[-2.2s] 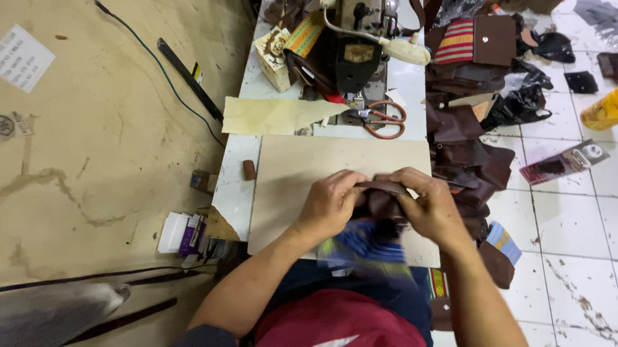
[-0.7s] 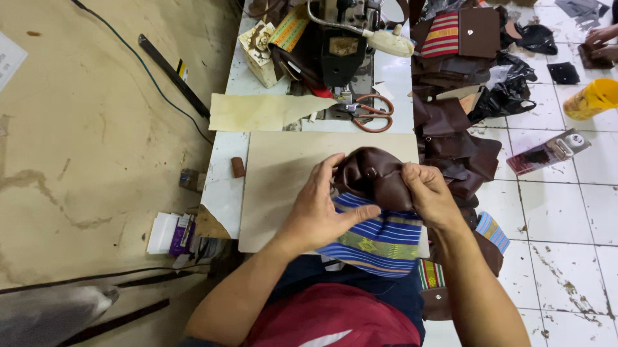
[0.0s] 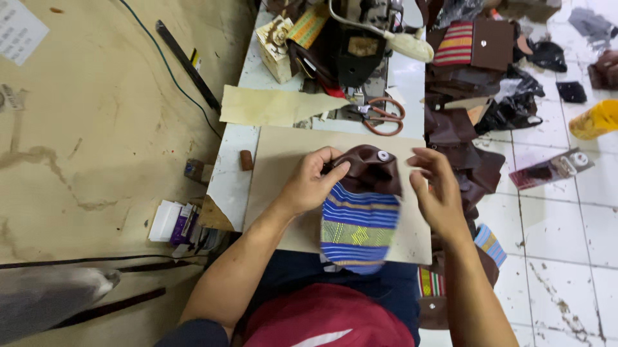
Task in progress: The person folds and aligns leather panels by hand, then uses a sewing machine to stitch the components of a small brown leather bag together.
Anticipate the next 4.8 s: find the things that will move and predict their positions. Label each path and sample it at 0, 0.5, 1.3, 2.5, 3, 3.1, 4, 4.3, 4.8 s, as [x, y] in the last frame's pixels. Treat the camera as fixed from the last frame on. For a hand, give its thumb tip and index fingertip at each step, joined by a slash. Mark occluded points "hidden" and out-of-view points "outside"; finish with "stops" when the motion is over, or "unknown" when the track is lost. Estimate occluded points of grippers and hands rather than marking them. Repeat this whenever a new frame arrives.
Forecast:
brown leather bag with blue striped flap: [361, 202] [352, 213] [355, 198] [359, 211] [370, 211] [362, 209] [362, 222] [344, 230] [347, 213]
left hand: [355, 173]/[354, 174] [351, 192]/[344, 175] [347, 185]/[356, 164] [348, 190]/[354, 186] [347, 188]/[355, 185] [345, 183]/[350, 182] [353, 236]/[351, 224] [329, 230]/[331, 222] [347, 221]/[350, 211]
right hand: [413, 177]/[417, 156] [385, 202]/[391, 200] [376, 180]/[377, 174] [388, 201]/[394, 202] [440, 212]/[434, 219] [413, 202]/[415, 202] [418, 211]/[412, 214] [464, 192]/[452, 191] [381, 227]/[388, 209]

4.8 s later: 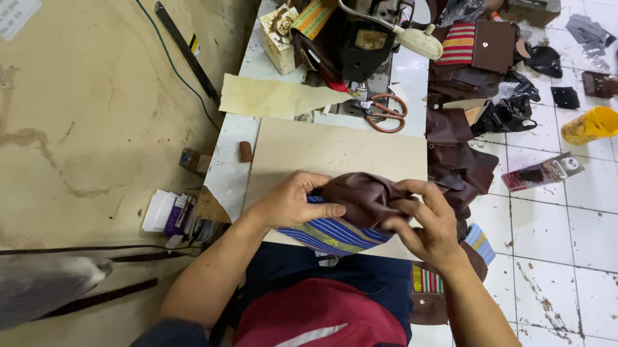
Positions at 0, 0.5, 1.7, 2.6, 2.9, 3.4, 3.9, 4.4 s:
brown leather bag with blue striped flap: [350, 210] [360, 193] [362, 169] [380, 177] [385, 169] [357, 181] [357, 186] [346, 179]
left hand: [350, 219]/[353, 208] [356, 203]/[363, 185] [360, 185]/[337, 146] [361, 172]/[344, 140] [382, 179]/[367, 169] [381, 175]/[375, 180] [378, 178]/[379, 177] [372, 174]/[373, 178]
right hand: [383, 225]/[391, 207] [401, 185]/[394, 173] [386, 226]/[393, 212] [414, 154]/[413, 171] [412, 163]/[408, 179] [400, 180]/[391, 187] [413, 179]/[395, 195] [366, 209]/[370, 162]

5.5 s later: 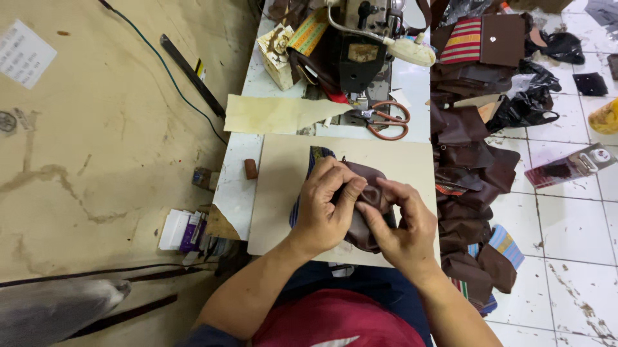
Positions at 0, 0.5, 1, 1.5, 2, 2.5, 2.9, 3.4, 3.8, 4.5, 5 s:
brown leather bag with blue striped flap: [355, 202] [356, 204] [355, 215] [347, 210] [340, 213] [341, 209] [344, 204] [344, 197] [350, 202] [363, 213] [364, 213]
left hand: [362, 183]/[363, 192] [366, 177]/[349, 200] [367, 186]/[355, 205] [348, 197]/[350, 190] [351, 195]/[356, 199] [358, 205]/[358, 202] [369, 211]/[369, 206] [369, 218]/[366, 205] [357, 209]/[349, 193] [381, 221]/[380, 215] [381, 227]/[371, 201]
right hand: [364, 209]/[383, 184] [366, 207]/[372, 192] [379, 203]/[374, 195] [391, 194]/[381, 197] [370, 201]/[374, 192] [384, 201]/[384, 193] [382, 207]/[383, 202] [377, 213]/[377, 207] [383, 217]/[381, 211] [394, 215]/[386, 212] [389, 218]/[381, 216]

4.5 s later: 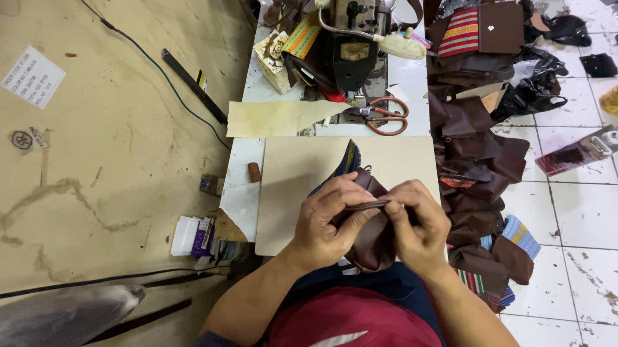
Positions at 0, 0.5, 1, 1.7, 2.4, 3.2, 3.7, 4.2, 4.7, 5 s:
brown leather bag with blue striped flap: [361, 207] [362, 207] [356, 199] [337, 174] [338, 179] [358, 208] [353, 217] [361, 213] [356, 216] [360, 222]
left hand: [379, 213]/[376, 208] [378, 219]/[367, 194] [364, 205]/[359, 198] [306, 138]/[298, 135] [287, 146]/[281, 154] [350, 191]/[346, 183] [334, 189]/[331, 200] [355, 187]/[347, 196] [350, 184]/[348, 176] [351, 190]/[349, 202]
right hand: [391, 207]/[384, 205] [387, 210]/[379, 209] [405, 198]/[396, 196] [387, 211]/[383, 182] [360, 204]/[389, 179] [387, 203]/[394, 204] [409, 210]/[408, 216] [402, 216]/[408, 214] [407, 219]/[407, 219] [409, 220]/[407, 215]

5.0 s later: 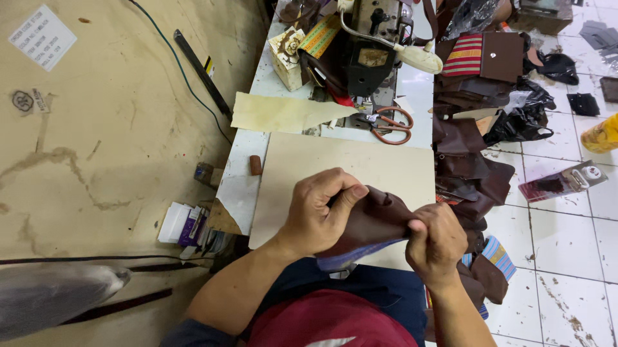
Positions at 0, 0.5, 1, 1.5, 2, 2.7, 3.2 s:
brown leather bag with blue striped flap: [367, 225] [370, 229] [369, 231] [373, 231] [391, 206] [350, 169] [351, 168]
left hand: [365, 191]/[360, 203] [379, 200]/[377, 199] [384, 202]/[383, 193] [380, 209]/[386, 202] [371, 200]/[381, 191] [375, 215]/[340, 177] [351, 218]/[361, 181]
right hand: [414, 227]/[410, 223] [409, 221]/[409, 203] [394, 216]/[397, 206] [386, 217]/[392, 202] [390, 223]/[418, 182] [389, 204]/[404, 183] [383, 213]/[391, 200]

